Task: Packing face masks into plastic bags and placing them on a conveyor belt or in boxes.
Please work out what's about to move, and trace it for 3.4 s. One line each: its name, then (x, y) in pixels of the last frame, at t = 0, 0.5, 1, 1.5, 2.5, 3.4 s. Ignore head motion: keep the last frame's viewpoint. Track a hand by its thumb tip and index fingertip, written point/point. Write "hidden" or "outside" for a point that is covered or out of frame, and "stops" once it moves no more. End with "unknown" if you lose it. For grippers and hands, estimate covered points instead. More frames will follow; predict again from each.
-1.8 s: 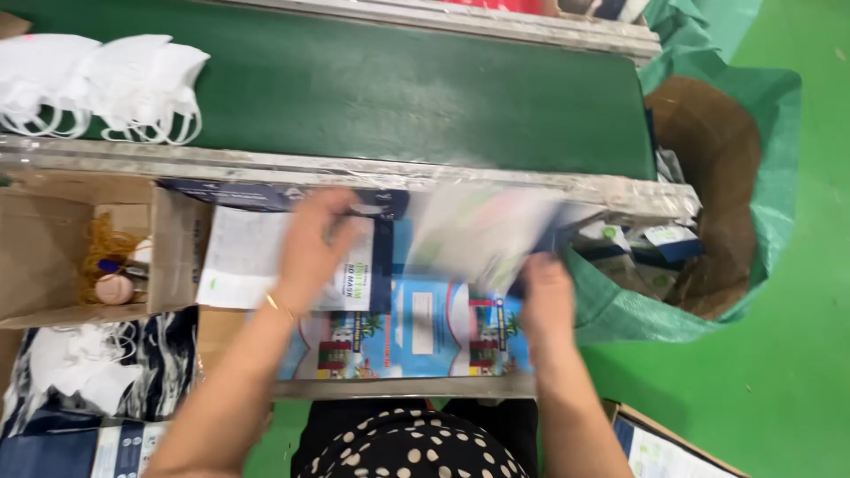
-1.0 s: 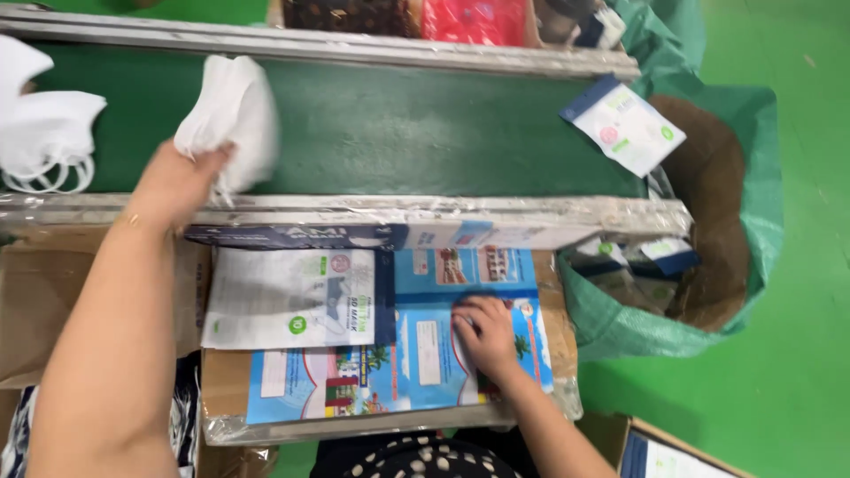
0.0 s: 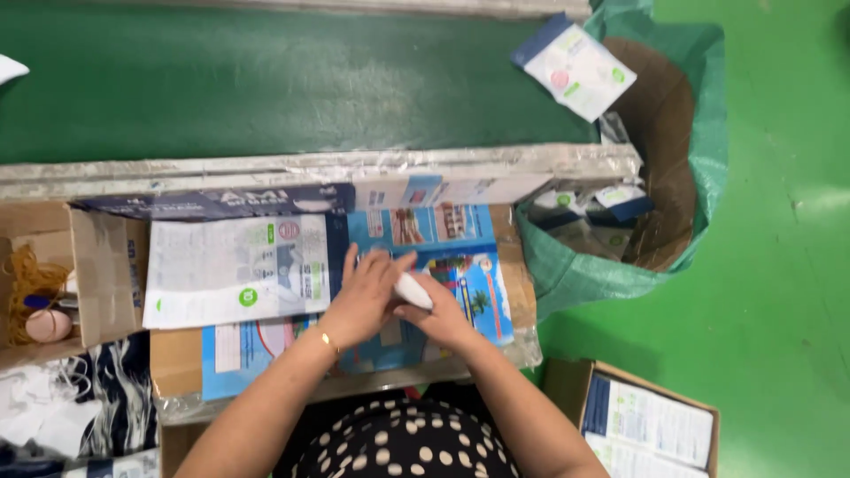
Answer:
stack of white face masks: (409, 288) (461, 264) (423, 276) (393, 312) (396, 330) hidden
white and navy mask pouch: (246, 270) (246, 270) (247, 278) (250, 274) (366, 344) (382, 345)
left hand: (397, 309)/(411, 259) (338, 280)/(330, 254) (347, 267)/(341, 259) (339, 258)/(330, 261) (383, 304)/(380, 298) (354, 316)/(351, 304)
right hand: (399, 313)/(400, 280) (476, 271)/(475, 260) (447, 302)/(428, 269) (425, 319)/(415, 298) (405, 355)/(393, 352) (383, 351)/(384, 331)

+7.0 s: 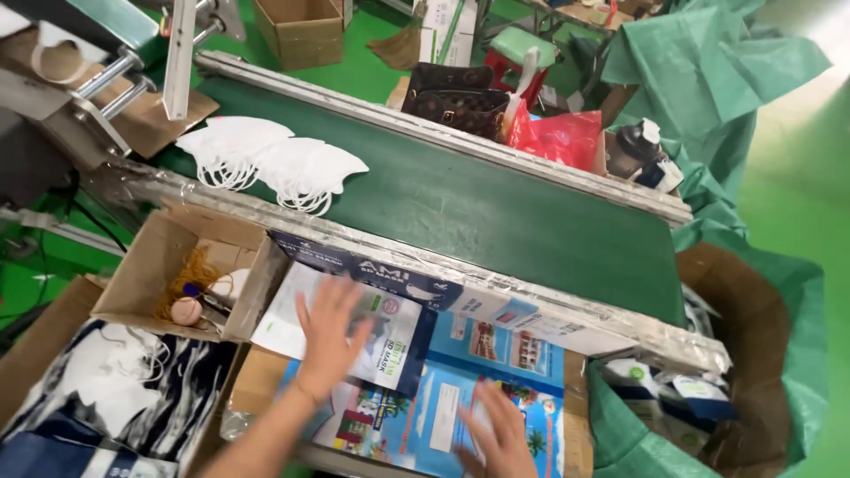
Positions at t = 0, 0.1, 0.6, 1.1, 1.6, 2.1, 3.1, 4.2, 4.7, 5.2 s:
stack of white face masks: (309, 170) (309, 170) (354, 174) (432, 373) (443, 396) (444, 407) (475, 470) (430, 402) (461, 398) hidden
white and navy mask pouch: (348, 327) (348, 327) (348, 327) (348, 327) (348, 327) (348, 327) (336, 326) (405, 351) (418, 376) (431, 415)
left hand: (370, 321)/(359, 286) (357, 268)/(343, 233) (346, 192)/(352, 169) (417, 400)/(431, 376) (418, 401)/(448, 362) (432, 416)/(461, 378) (401, 354)/(398, 344) (430, 405)/(416, 386) (442, 410)/(436, 407) (431, 366)/(427, 371)
right hand: (461, 467)/(466, 432) (457, 437)/(461, 407) (455, 432)/(459, 413) (453, 391)/(462, 362) (435, 417)/(448, 382) (432, 419)/(433, 404) outside/(483, 448) (437, 404)/(445, 393) (442, 418)/(440, 410) (441, 425)/(438, 401)

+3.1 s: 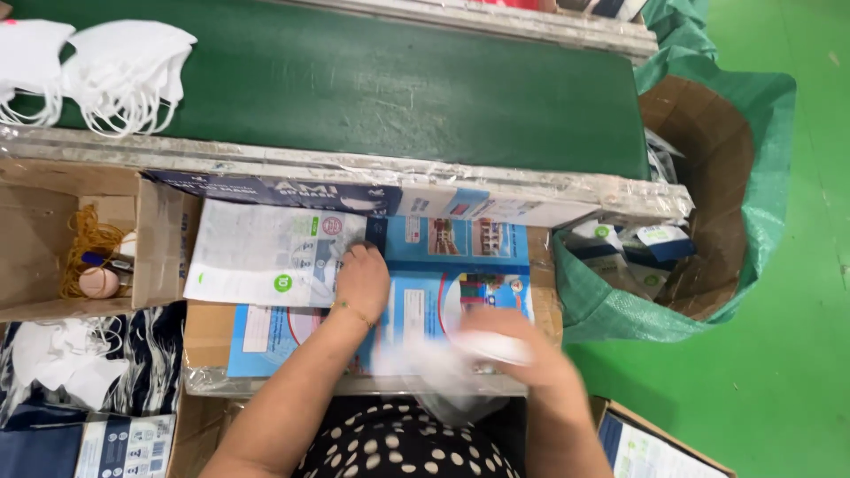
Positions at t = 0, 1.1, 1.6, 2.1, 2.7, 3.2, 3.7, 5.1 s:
stack of white face masks: (458, 361) (408, 305) (440, 292) hidden hidden hidden hidden hidden
white and navy mask pouch: (286, 255) (358, 267) (380, 289) (403, 324) (408, 338) (621, 96) stops
stack of white face masks: (129, 69) (129, 69) (129, 69) (129, 69) (129, 69) (129, 69) (361, 172) (571, 341)
left hand: (372, 264)/(367, 255) (407, 308)/(389, 294) (419, 311)/(414, 309) (397, 272)/(394, 278) (417, 316)/(414, 307) (307, 129)/(277, 72) (334, 203)/(345, 188) (379, 275)/(367, 241)
right hand: (485, 360)/(464, 337) (416, 304)/(422, 291) (425, 315)/(421, 308) (421, 325)/(414, 302) (422, 321)/(424, 318) (486, 269)/(488, 254) (452, 282)/(466, 243) (497, 297)/(490, 293)

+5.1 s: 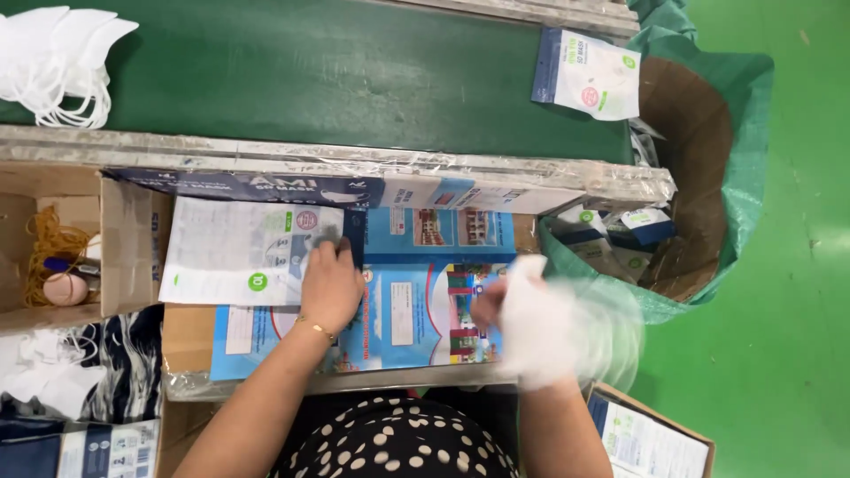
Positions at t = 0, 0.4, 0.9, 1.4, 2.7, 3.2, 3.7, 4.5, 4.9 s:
stack of white face masks: (551, 325) (426, 280) (412, 289) (409, 315) hidden hidden hidden hidden hidden
white and navy mask pouch: (260, 254) (259, 259) (349, 260) (375, 336) (502, 84) (502, 84) (502, 84) (502, 84) hidden
stack of white face masks: (66, 56) (66, 56) (66, 56) (66, 56) (66, 56) (66, 56) (66, 56) (190, 68) (270, 101)
left hand: (359, 274)/(345, 240) (336, 258)/(332, 250) (385, 300)/(372, 290) (383, 282)/(385, 278) (352, 422)/(424, 352) unknown
right hand: (480, 287)/(473, 284) (448, 299)/(434, 279) (413, 289)/(415, 276) (405, 336)/(398, 328) (481, 254)/(470, 243) (447, 282)/(442, 274) (445, 283)/(440, 276) (447, 288)/(442, 283) (440, 284)/(436, 268)

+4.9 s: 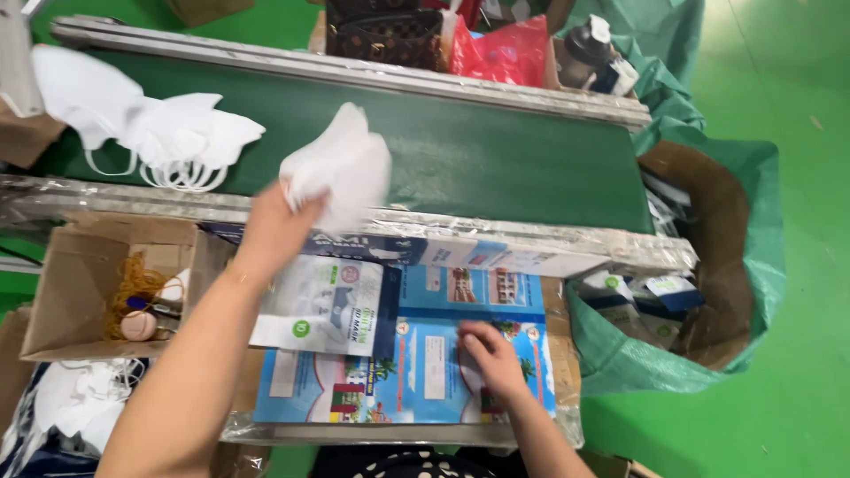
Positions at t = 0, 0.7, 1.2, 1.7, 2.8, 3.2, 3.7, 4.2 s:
stack of white face masks: (340, 173) (446, 342) (449, 350) (465, 334) (441, 358) hidden hidden hidden
white and navy mask pouch: (325, 307) (325, 307) (325, 307) (302, 312) (408, 382) (407, 384) (404, 396) (591, 206)
left hand: (323, 207)/(327, 191) (421, 384)/(430, 309) (410, 352)/(431, 313) (376, 320)/(370, 299) (415, 341)/(413, 326) (409, 338)/(406, 332) (415, 370)/(408, 363) (248, 178)/(212, 119)
right hand: (469, 339)/(465, 323) (440, 362)/(451, 319) (455, 365)/(449, 347) (480, 357)/(471, 330) (425, 376)/(420, 359) (428, 381)/(431, 364) (428, 375)/(429, 370) (475, 334)/(475, 324)

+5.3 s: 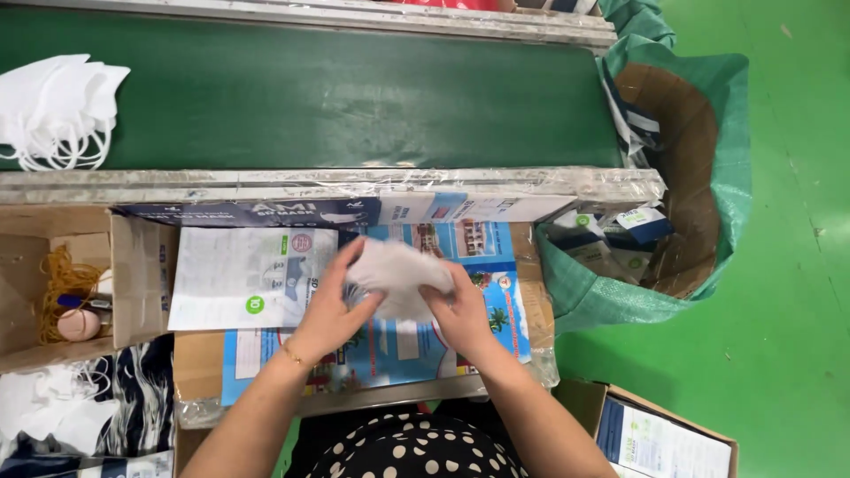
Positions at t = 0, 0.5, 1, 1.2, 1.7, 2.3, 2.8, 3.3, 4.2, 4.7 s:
stack of white face masks: (396, 279) (410, 297) (471, 270) (427, 287) (395, 305) (396, 334) hidden hidden hidden hidden
white and navy mask pouch: (262, 278) (262, 278) (262, 278) (260, 281) (334, 274) (363, 341) (364, 355) (433, 244) hidden hidden
stack of white face masks: (64, 104) (64, 104) (64, 104) (64, 104) (64, 104) (64, 104) (64, 104) (64, 104) (274, 171) (393, 297)
left hand: (382, 299)/(368, 246) (396, 325)/(402, 270) (351, 291)/(345, 270) (347, 276)/(336, 266) (385, 306)/(370, 302) (388, 303)/(386, 299) (385, 316)/(384, 308) (290, 249)/(278, 228) (260, 211)/(275, 193) (375, 328)/(365, 254)
right hand: (422, 295)/(427, 268) (404, 319)/(405, 286) (480, 272)/(480, 262) (452, 301)/(447, 280) (409, 297)/(415, 284) (403, 349)/(399, 341) (401, 328)/(398, 301) (475, 266)/(468, 271) (425, 287)/(417, 271) (409, 312)/(417, 273)

